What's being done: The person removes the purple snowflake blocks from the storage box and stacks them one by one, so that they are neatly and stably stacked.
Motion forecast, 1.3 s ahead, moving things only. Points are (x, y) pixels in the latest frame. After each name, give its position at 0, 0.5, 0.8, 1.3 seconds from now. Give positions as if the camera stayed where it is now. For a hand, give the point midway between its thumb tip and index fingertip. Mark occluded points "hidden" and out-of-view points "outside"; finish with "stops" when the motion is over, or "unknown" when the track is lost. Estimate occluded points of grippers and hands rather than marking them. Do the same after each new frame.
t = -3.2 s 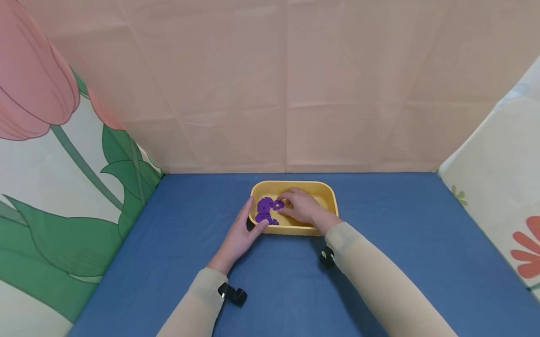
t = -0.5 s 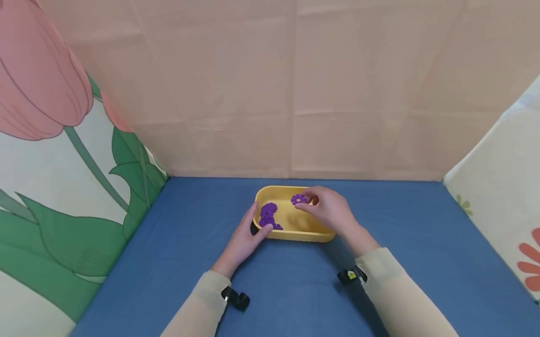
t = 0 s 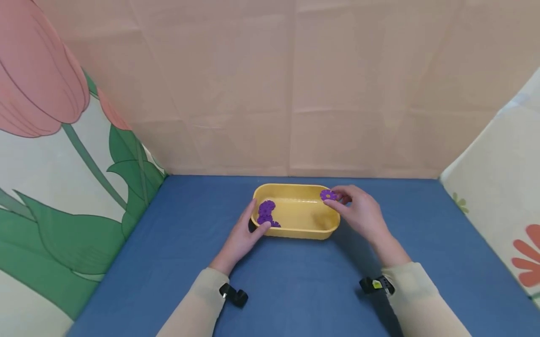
purple snowflake block: (328, 196) (354, 199) (359, 203) (369, 209)
right hand: (339, 198) (364, 201) (369, 205) (378, 210)

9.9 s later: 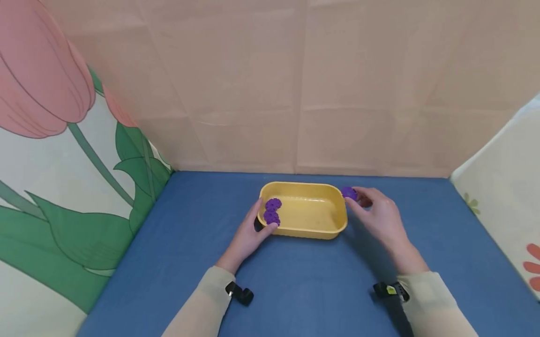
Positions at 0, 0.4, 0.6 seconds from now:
purple snowflake block: (348, 194) (372, 194) (380, 197)
right hand: (360, 196) (384, 196) (389, 198)

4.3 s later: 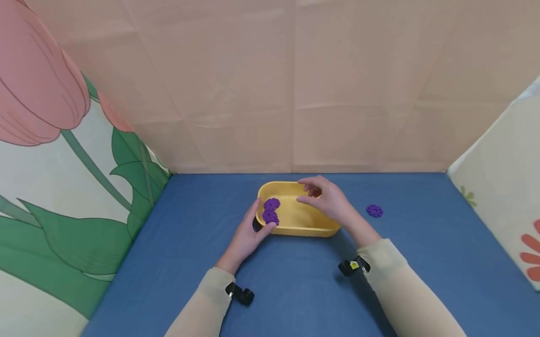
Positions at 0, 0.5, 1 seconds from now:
right hand: (308, 191) (287, 195) (281, 199)

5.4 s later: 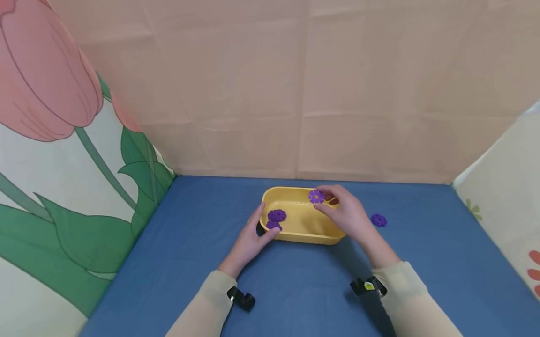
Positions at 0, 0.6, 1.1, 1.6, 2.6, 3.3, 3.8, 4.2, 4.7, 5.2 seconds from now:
purple snowflake block: (316, 197) (345, 201) (367, 202) (379, 208) (379, 218) stops
right hand: (326, 198) (355, 202) (376, 203) (387, 208) (390, 218) (390, 219) (390, 219) (390, 216) (370, 198) (325, 196)

